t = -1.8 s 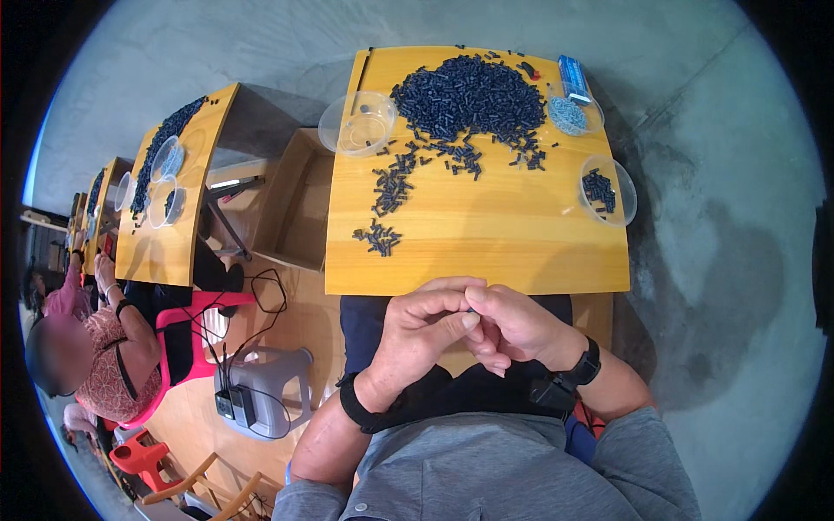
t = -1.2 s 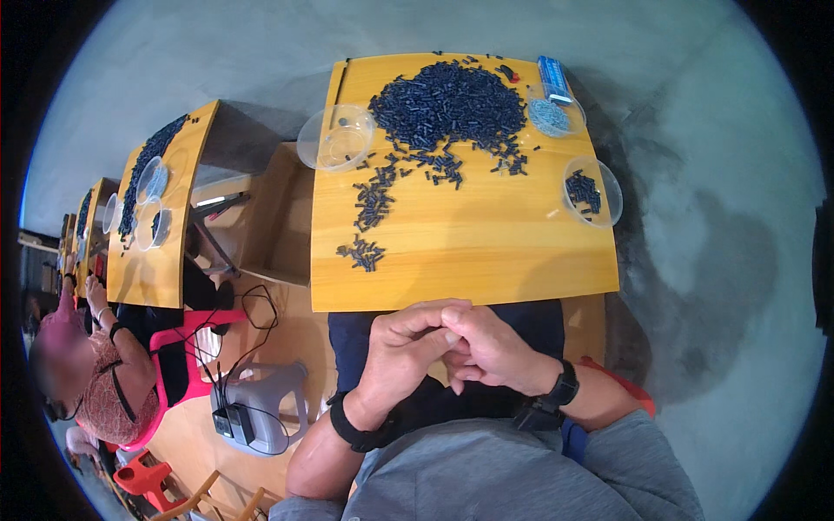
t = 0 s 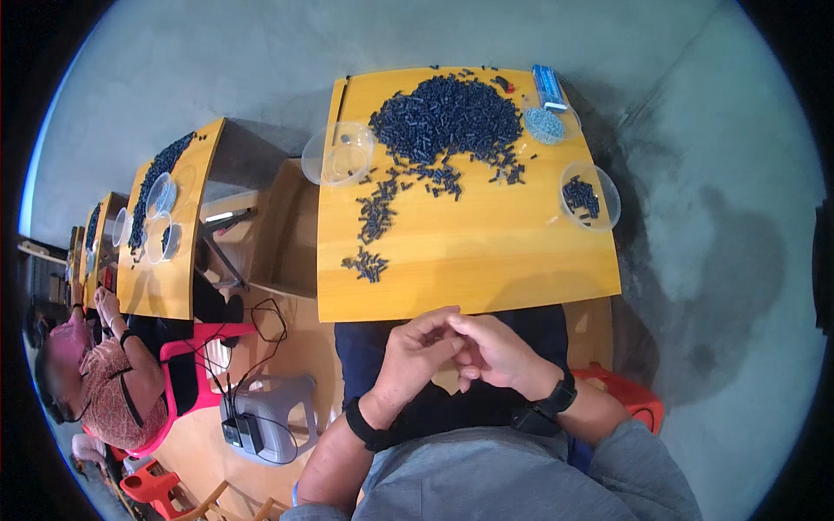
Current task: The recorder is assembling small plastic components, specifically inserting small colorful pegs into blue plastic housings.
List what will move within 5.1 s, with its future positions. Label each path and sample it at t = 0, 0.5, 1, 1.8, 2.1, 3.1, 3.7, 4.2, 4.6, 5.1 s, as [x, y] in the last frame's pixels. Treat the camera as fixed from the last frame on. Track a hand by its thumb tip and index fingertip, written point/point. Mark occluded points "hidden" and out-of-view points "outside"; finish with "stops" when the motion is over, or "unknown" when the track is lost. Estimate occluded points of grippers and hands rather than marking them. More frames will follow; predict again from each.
dark blue plastic housing: hidden hidden hidden hidden hidden [421, 268] [417, 286] [424, 287] [420, 292] [432, 292]
left hand: [456, 342]/[460, 320] [432, 313]/[432, 304] [423, 284]/[425, 282] [424, 285]/[427, 284] [425, 286]/[428, 285] [424, 276]/[425, 263] [419, 289]/[425, 289] [423, 292]/[427, 288] [420, 296]/[426, 292] [430, 298]/[439, 292]
right hand: [457, 314]/[452, 345] [570, 194]/[581, 195] [465, 193]/[469, 176] [437, 201]/[440, 191] [440, 197]/[447, 199] [431, 268]/[426, 267] [496, 208]/[497, 209] [501, 184]/[505, 187] [499, 200]/[501, 200] [482, 231]/[475, 234]

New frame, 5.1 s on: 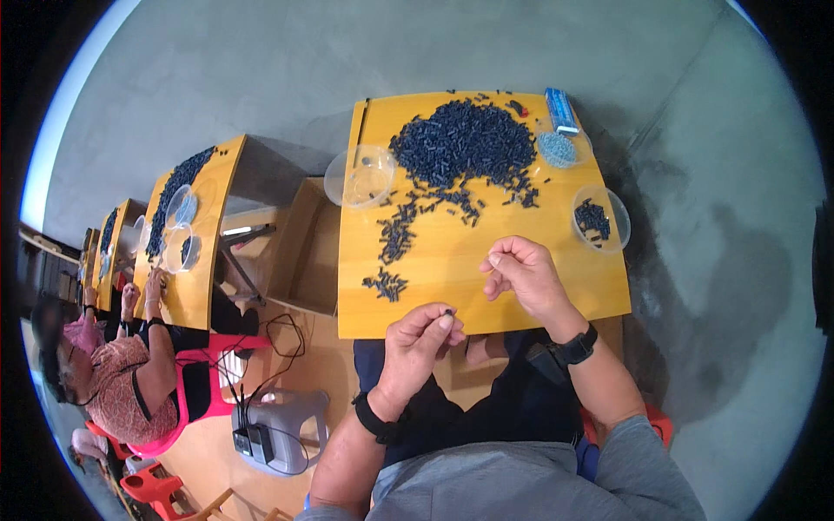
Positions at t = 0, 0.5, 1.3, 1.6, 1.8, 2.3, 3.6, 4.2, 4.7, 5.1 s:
dark blue plastic housing: [448, 313] [451, 327] [449, 330] [448, 323] hidden hidden hidden [378, 302] [411, 311] [430, 320]
left hand: [446, 318]/[454, 313] [446, 335]/[454, 329] [450, 337]/[458, 331] [447, 331]/[455, 325] [450, 336]/[458, 331] [397, 329]/[400, 323] [325, 310]/[327, 306] [378, 307]/[383, 300] [412, 318]/[416, 311] [429, 327]/[435, 322]
right hand: [495, 255]/[489, 258] [466, 320]/[457, 321] [462, 336]/[458, 331] [462, 326]/[456, 322] [462, 333]/[457, 328] [498, 340]/[507, 342] [524, 317]/[521, 327] [511, 209]/[511, 202] [509, 217]/[509, 215] [508, 234]/[506, 230]

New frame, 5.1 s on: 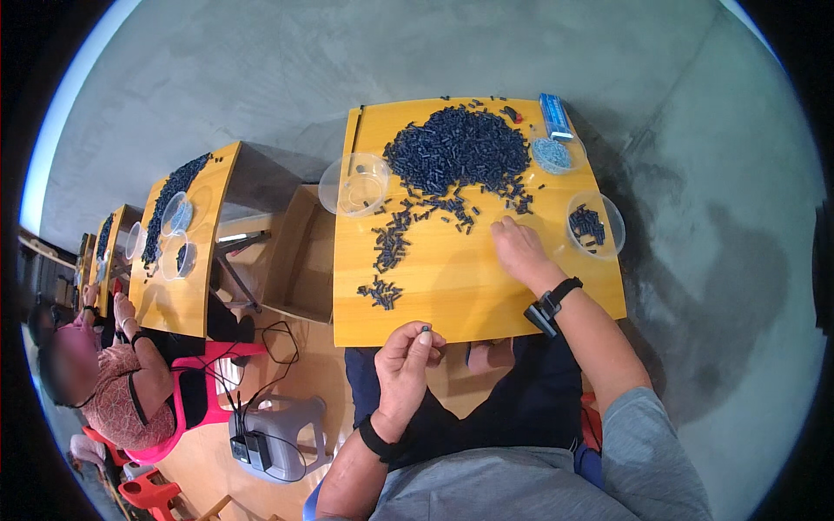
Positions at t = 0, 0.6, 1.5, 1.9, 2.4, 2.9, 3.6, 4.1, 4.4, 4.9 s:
dark blue plastic housing: [426, 328] [447, 334] [461, 343] [459, 343] [459, 342] [459, 341] hidden hidden hidden [465, 341]
small light blue peg: hidden [489, 280] [466, 337] [462, 340] hidden hidden hidden hidden hidden hidden
left hand: [425, 336]/[431, 330] [445, 340]/[453, 334] [458, 352]/[467, 343] [456, 351]/[465, 342] [457, 351]/[465, 342] [458, 349]/[466, 341] [464, 352]/[471, 347] [466, 350]/[475, 347] [467, 356]/[478, 353] [462, 352]/[469, 343]
right hand: [505, 241]/[502, 237] [499, 280]/[492, 278] [478, 337]/[467, 330] [472, 336]/[464, 335] [469, 336]/[464, 334] [468, 336]/[465, 332] [473, 341]/[470, 340] [471, 344]/[467, 342] [474, 349]/[469, 347] [485, 311]/[474, 368]

